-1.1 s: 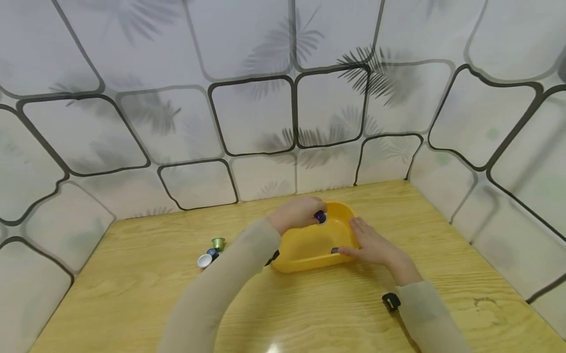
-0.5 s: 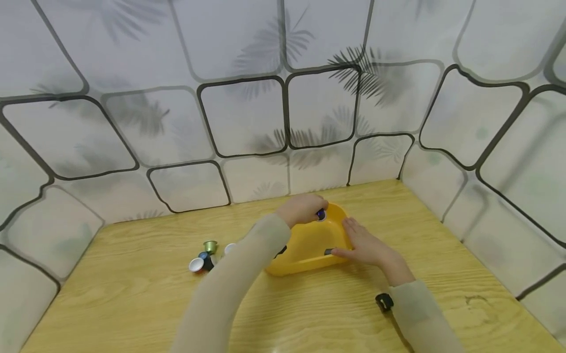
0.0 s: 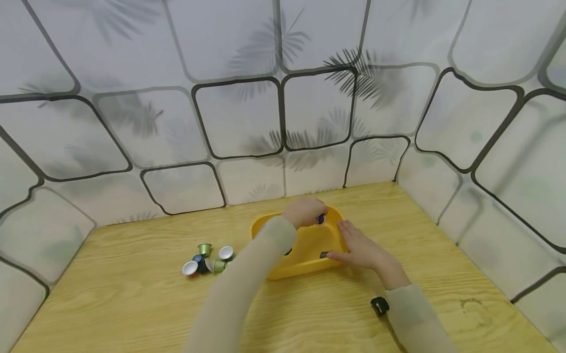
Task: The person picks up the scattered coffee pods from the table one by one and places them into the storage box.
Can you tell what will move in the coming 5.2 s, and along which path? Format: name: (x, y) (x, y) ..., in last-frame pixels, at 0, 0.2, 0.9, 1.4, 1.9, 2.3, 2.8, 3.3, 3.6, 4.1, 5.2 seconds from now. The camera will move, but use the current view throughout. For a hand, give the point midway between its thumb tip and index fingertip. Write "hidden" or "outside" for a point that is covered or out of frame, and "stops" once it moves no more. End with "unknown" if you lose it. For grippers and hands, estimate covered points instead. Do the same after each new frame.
purple coffee pod: (320, 219) (321, 222) (324, 228) stops
left hand: (319, 219) (320, 221) (322, 226) (322, 227) (322, 227) (326, 223) (329, 210) (326, 201) (324, 196) (323, 197) (314, 216)

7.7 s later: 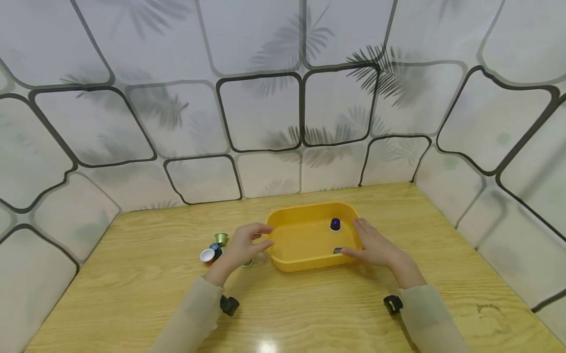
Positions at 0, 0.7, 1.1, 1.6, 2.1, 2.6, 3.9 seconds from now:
left hand: (274, 236) (260, 240) (255, 244) (250, 251) (250, 256) (251, 257) (251, 252)

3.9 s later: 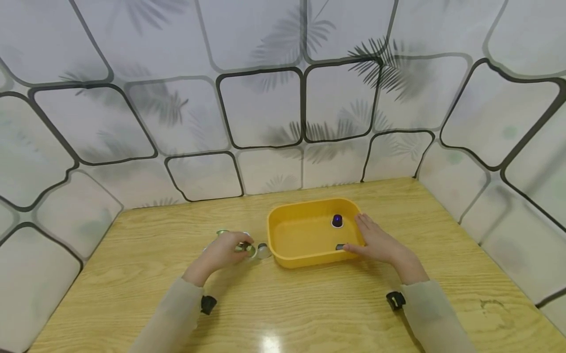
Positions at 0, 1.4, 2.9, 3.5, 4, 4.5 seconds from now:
green coffee pod: (250, 250) (269, 236) (307, 224) (319, 223) (333, 221) (342, 220)
left hand: (252, 249) (270, 235) (308, 223) (321, 221) (333, 220) (344, 220)

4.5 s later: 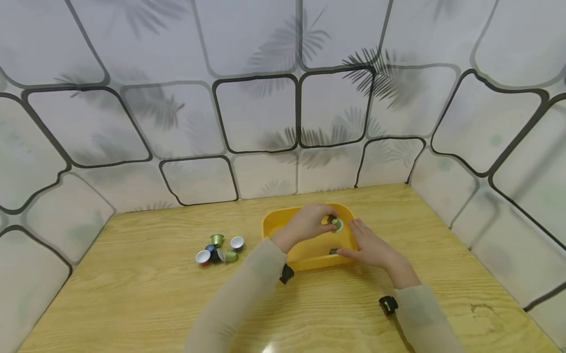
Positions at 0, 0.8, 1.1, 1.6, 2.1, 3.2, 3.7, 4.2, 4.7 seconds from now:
green coffee pod: (336, 224) (333, 207) (328, 204) (324, 207) (321, 214) (319, 226) stops
left hand: (338, 224) (334, 207) (330, 204) (327, 208) (325, 215) (321, 227) (320, 228) (320, 220) (317, 194)

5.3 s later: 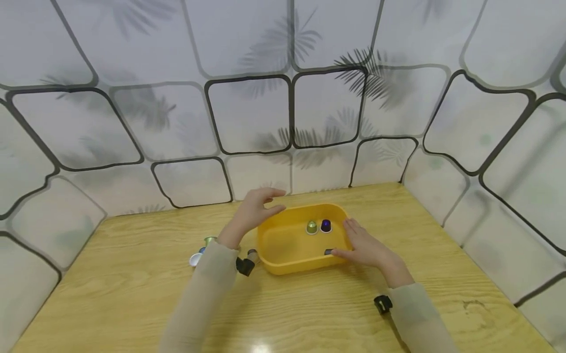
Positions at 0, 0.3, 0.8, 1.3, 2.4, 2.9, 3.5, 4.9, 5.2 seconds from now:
gray coffee pod: (253, 256) (253, 256) (253, 256) (253, 256) (252, 257) (253, 256) (253, 256) (250, 236) (258, 234)
left hand: (286, 200) (273, 210) (259, 227) (252, 242) (256, 251) (256, 255) (255, 256) (253, 235) (261, 235)

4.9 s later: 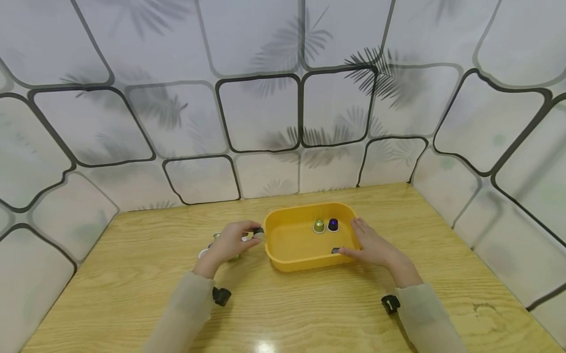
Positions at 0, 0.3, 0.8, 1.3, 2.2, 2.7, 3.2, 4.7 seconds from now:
gray coffee pod: (258, 233) (266, 232) (278, 231) (283, 237) (287, 242) (288, 244) (288, 245) hidden
left hand: (261, 233) (269, 232) (280, 232) (285, 237) (290, 244) (288, 247) (288, 249) (293, 245)

